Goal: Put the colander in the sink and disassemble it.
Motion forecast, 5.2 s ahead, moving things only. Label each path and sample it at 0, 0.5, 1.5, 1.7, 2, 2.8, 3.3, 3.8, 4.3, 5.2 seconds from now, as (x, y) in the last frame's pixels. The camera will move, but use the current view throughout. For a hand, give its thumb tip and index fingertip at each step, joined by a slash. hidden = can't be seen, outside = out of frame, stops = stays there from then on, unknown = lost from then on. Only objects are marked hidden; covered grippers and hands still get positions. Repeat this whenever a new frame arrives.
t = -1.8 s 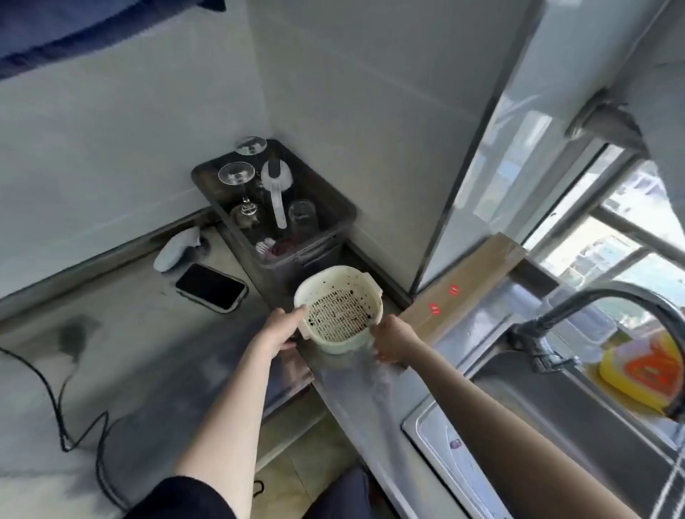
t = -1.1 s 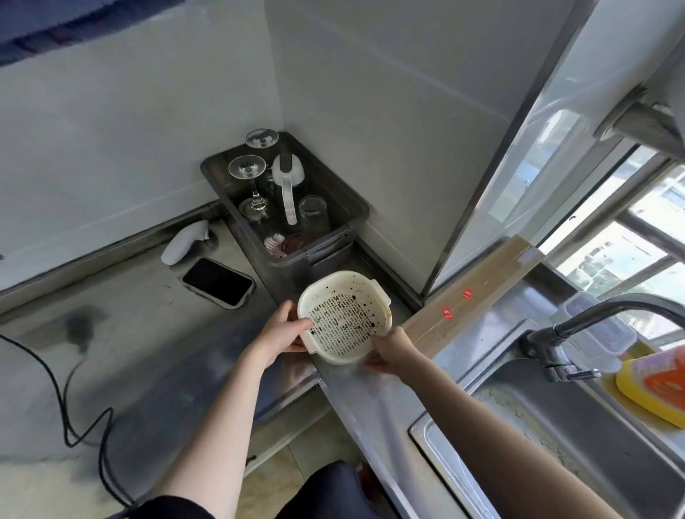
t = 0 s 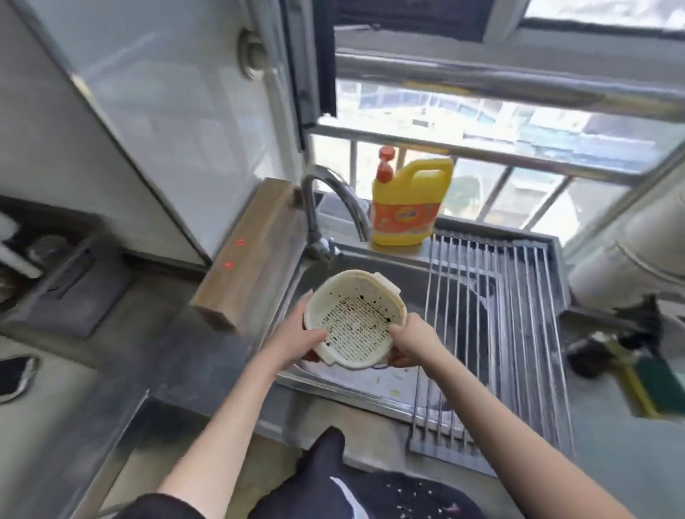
cream colander basket: (354, 319) (350, 316) (350, 303) (345, 304) (344, 298) (375, 292) (399, 315) (424, 322) stops
mint green colander basket: hidden hidden hidden hidden hidden (323, 305) (325, 302) (333, 305) (338, 307) (347, 318)
transparent outer basin: hidden hidden hidden hidden hidden (302, 288) (300, 287) (304, 294) (306, 300) (315, 309)
left hand: (323, 335)/(315, 290) (318, 330)/(328, 289) (320, 288)/(332, 301) (317, 290)/(331, 304) (317, 282)/(330, 296) (310, 302)/(298, 280) (309, 299)/(295, 283) (312, 300)/(299, 291) (320, 305)/(312, 286) (318, 301)/(306, 306)
right hand: (391, 327)/(392, 327) (385, 333)/(382, 333) (391, 314)/(390, 327) (390, 314)/(390, 333) (385, 313)/(379, 324) (397, 323)/(387, 325) (390, 350)/(384, 343) (403, 343)/(394, 340) (368, 319)/(365, 324) (375, 343)/(366, 338)

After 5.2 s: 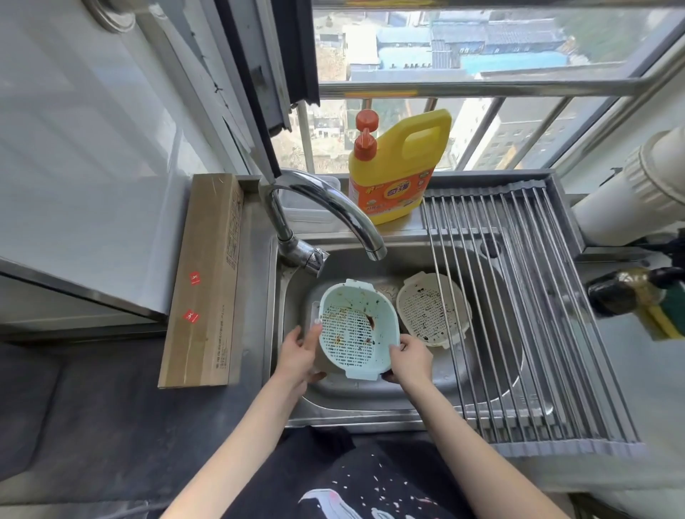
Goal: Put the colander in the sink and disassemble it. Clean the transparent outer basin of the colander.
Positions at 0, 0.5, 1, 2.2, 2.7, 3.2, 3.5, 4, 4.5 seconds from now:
mint green colander basket: (358, 330) (382, 325) (395, 349) (408, 359) (434, 353) (456, 348) (453, 344) (439, 354) (412, 358)
transparent outer basin: (317, 330) (328, 328) (327, 321) (334, 320) (333, 321) (337, 317) (340, 315) (345, 312) (354, 305)
left hand: (320, 323)/(303, 326) (321, 324)/(313, 334) (319, 332)/(289, 316) (307, 324)/(291, 316) (304, 325)/(290, 317) (309, 322)/(298, 315) (314, 322)/(301, 316) (314, 319)/(306, 314) (319, 310)/(318, 311)
right hand: (396, 348)/(385, 345) (414, 355)/(409, 346) (425, 376)/(422, 372) (446, 338)/(442, 335) unknown

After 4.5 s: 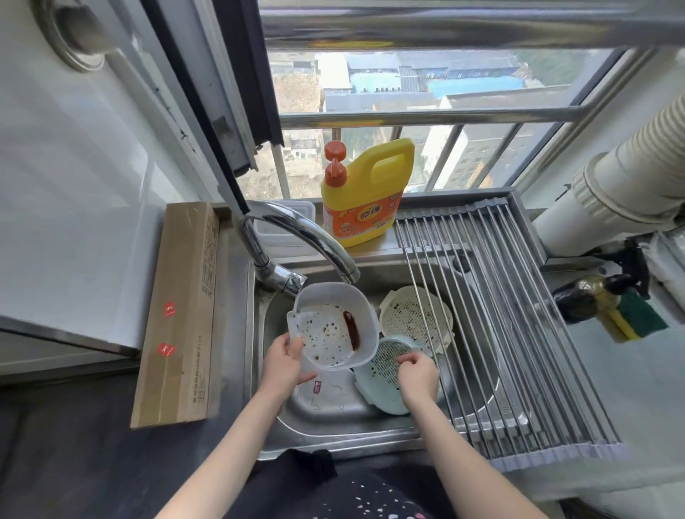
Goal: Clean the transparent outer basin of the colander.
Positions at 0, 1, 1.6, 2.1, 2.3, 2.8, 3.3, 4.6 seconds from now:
mint green colander basket: (394, 376) (376, 375) (428, 368) stops
transparent outer basin: (334, 326) (332, 330) (337, 326) (344, 319) (349, 312) (350, 289) (358, 291) (344, 320)
left hand: (299, 334)/(298, 335) (292, 337)/(293, 337) (299, 336)/(297, 334) (315, 333)/(317, 335) (319, 324)/(323, 327) (311, 313)/(315, 296) (321, 313)/(325, 309) (330, 328)/(315, 302)
right hand: (410, 367)/(395, 361) (414, 356)/(394, 329) (414, 345)/(414, 332) (392, 344)/(379, 331) (402, 305)/(392, 291) (389, 268)/(384, 265) (409, 236)/(397, 231) (412, 225)/(400, 218)

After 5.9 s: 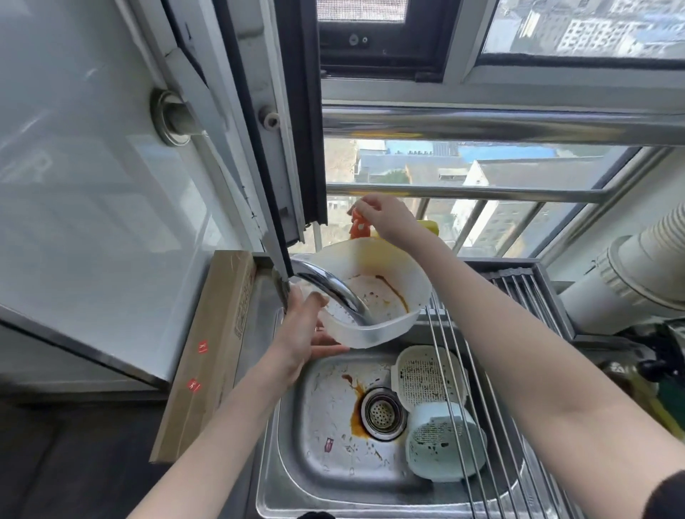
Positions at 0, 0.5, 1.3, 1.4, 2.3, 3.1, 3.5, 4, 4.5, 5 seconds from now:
transparent outer basin: (364, 292) (367, 291) (373, 319) (378, 339) (336, 420) (354, 433) (360, 407) (358, 407) (352, 410) (352, 406)
left hand: (324, 294)/(326, 294) (321, 288)/(326, 283) (330, 330)/(332, 318) (338, 346)/(337, 331) (307, 439)/(285, 386) (318, 409)/(322, 425) (321, 388)/(325, 401) (318, 386)/(326, 397) (314, 389)/(316, 401) (314, 393)/(319, 400)
right hand: (358, 202)/(350, 215) (358, 216)/(346, 225) (361, 207)/(351, 202) (365, 199)/(357, 191) (365, 390)/(339, 375) (318, 315)/(331, 334) (320, 327)/(318, 340) (324, 331)/(322, 347) (325, 332)/(325, 342) (330, 341)/(329, 352)

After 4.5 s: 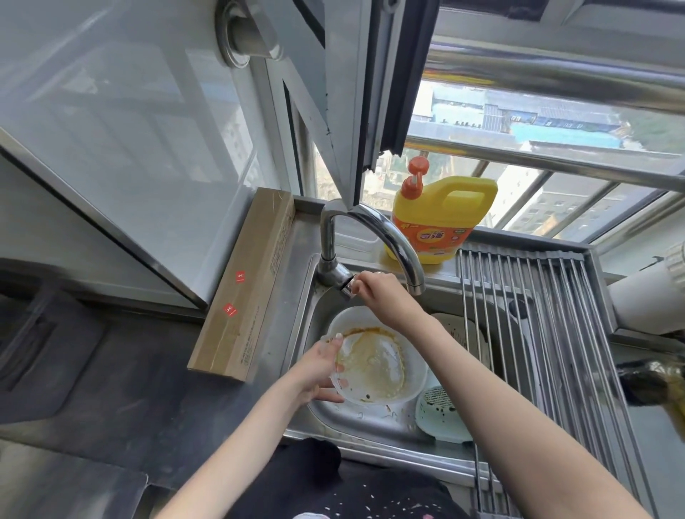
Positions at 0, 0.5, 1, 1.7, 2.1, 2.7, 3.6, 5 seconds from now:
transparent outer basin: (375, 358) (375, 356) (386, 350) (403, 345) (407, 342) (409, 336) (414, 338) (416, 352)
left hand: (341, 333)/(341, 346) (340, 337)/(343, 345) (352, 335)/(358, 338) (361, 351)/(372, 326) (381, 333)/(375, 332) (373, 336)/(374, 327) (381, 350)/(384, 336) (376, 337)/(382, 334)
right hand: (360, 281)/(357, 291) (364, 291)/(361, 301) (380, 286)/(365, 287) (440, 315)/(420, 313) (439, 321)/(423, 315) (422, 316)/(399, 318) (456, 310)/(454, 300) (399, 362)/(387, 329)

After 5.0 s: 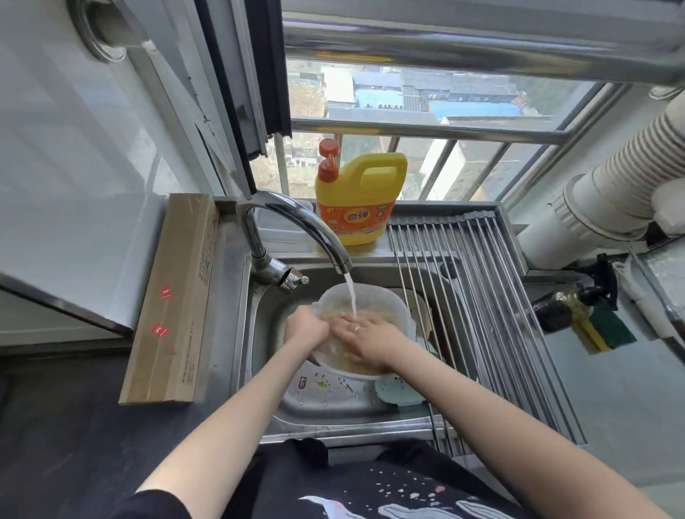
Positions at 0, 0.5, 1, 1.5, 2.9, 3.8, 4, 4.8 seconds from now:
transparent outer basin: (363, 330) (345, 345) (326, 344) (330, 324) (366, 308) (370, 314) (369, 317) (350, 319)
left hand: (322, 324)/(328, 320) (291, 345)/(294, 338) (286, 333)/(289, 336) (291, 335)/(298, 322) (340, 347)/(340, 313) (338, 348)/(339, 314) (338, 350)/(343, 321) (324, 348)/(320, 325)
right hand: (348, 343)/(332, 314) (362, 324)/(325, 300) (336, 309)/(337, 294) (348, 307)/(320, 281) (341, 331)/(343, 306) (359, 330)/(352, 312) (350, 336)/(345, 310) (353, 326)/(351, 308)

